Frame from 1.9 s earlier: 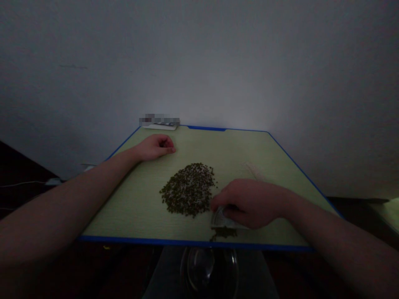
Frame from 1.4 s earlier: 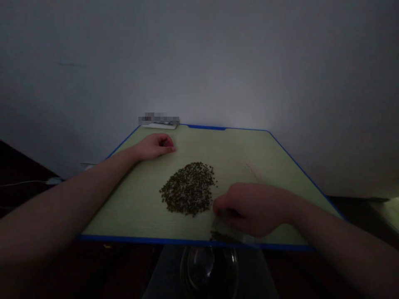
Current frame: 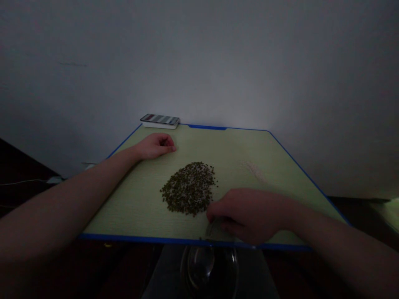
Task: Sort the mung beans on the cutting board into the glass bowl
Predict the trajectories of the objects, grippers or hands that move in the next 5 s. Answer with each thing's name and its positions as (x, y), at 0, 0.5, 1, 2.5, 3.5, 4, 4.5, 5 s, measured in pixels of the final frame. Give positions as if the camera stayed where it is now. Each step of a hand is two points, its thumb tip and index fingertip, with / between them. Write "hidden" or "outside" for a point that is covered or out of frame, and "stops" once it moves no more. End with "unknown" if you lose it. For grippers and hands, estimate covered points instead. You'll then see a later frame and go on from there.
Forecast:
clear plastic triangle ruler: (222, 233) (215, 225) (218, 236) (232, 199) (237, 200) (253, 180) (229, 174) (222, 168)
right hand: (227, 227)/(215, 226) (222, 219)/(207, 221) (224, 230)/(207, 236) (230, 191)/(222, 188) (237, 189)/(229, 188) (252, 174)/(244, 173) (230, 169)/(223, 166) (223, 163)/(215, 160)

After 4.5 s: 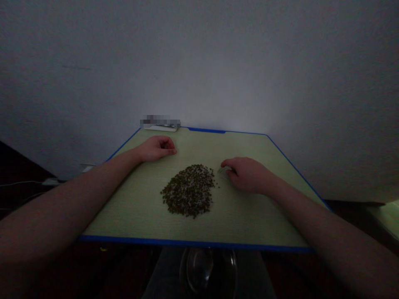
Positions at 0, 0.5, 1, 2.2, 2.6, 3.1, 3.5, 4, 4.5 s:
clear plastic triangle ruler: (229, 176) (221, 170) (227, 178) (232, 185) (232, 187) (238, 190) (238, 190) (241, 186) (235, 188)
right hand: (230, 171)/(222, 169) (223, 166)/(215, 163) (227, 175)/(219, 173) (237, 181)/(230, 180) (237, 183)/(231, 184) (237, 182)/(232, 182) (237, 182)/(233, 183) (240, 179)/(235, 180) (234, 180)/(231, 180)

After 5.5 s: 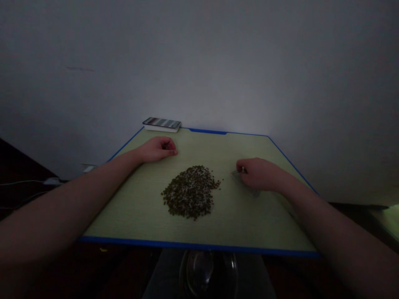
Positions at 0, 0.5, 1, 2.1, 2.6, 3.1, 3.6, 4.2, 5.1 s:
clear plastic triangle ruler: (246, 180) (229, 181) (231, 184) (230, 190) (227, 182) (230, 191) (228, 192) (228, 194) (225, 201)
small cluster of mung beans: hidden hidden hidden (221, 195) (221, 197) (221, 198) (221, 198) (222, 200) (222, 207)
right hand: (244, 174)/(239, 173) (231, 177)/(223, 177) (232, 179)/(225, 180) (234, 185)/(224, 187) (227, 179)/(218, 179) (233, 186)/(225, 189) (230, 187)/(222, 189) (231, 188)/(223, 191) (228, 196)/(219, 198)

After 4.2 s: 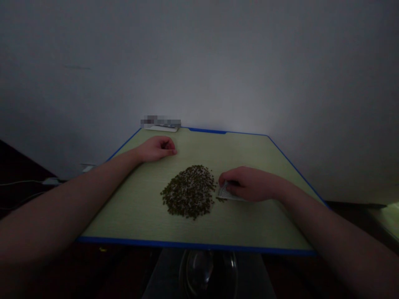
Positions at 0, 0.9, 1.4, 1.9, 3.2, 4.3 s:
clear plastic triangle ruler: (228, 194) (224, 200) (225, 202) (225, 203) (223, 199) (234, 206)
small cluster of mung beans: (221, 200) (221, 207) (222, 209) stops
right hand: (231, 188)/(222, 191) (228, 195)/(218, 197) (228, 195)/(224, 199) (228, 196)/(224, 199) (225, 194)/(216, 196) (234, 200)/(227, 202)

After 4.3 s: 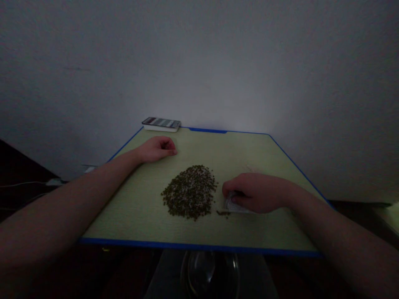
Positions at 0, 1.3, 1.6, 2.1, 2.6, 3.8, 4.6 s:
clear plastic triangle ruler: (236, 206) (225, 223) (225, 235) (230, 235) (235, 224) (243, 209) (233, 208)
small cluster of mung beans: (223, 213) (224, 231) (221, 243) hidden hidden hidden hidden
right hand: (236, 200)/(229, 202) (229, 216)/(225, 218) (232, 228)/(229, 230) (236, 231)/(230, 234) (232, 210)/(233, 213) (238, 194)/(241, 199) (229, 195)/(230, 199)

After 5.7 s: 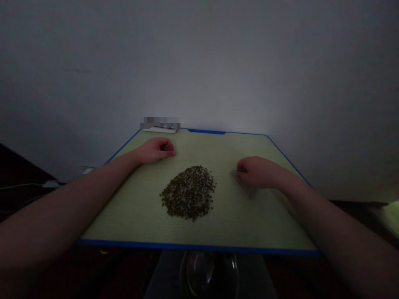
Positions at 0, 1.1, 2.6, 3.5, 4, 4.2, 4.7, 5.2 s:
clear plastic triangle ruler: (246, 181) (246, 171) (235, 188) (233, 192) (238, 199) (236, 199) (235, 197) (235, 194)
right hand: (241, 174)/(240, 176) (242, 164)/(242, 166) (229, 181)/(227, 184) (225, 187)/(219, 189) (231, 193)/(227, 195) (231, 192)/(227, 194) (229, 193)/(225, 195) (229, 187)/(226, 189)

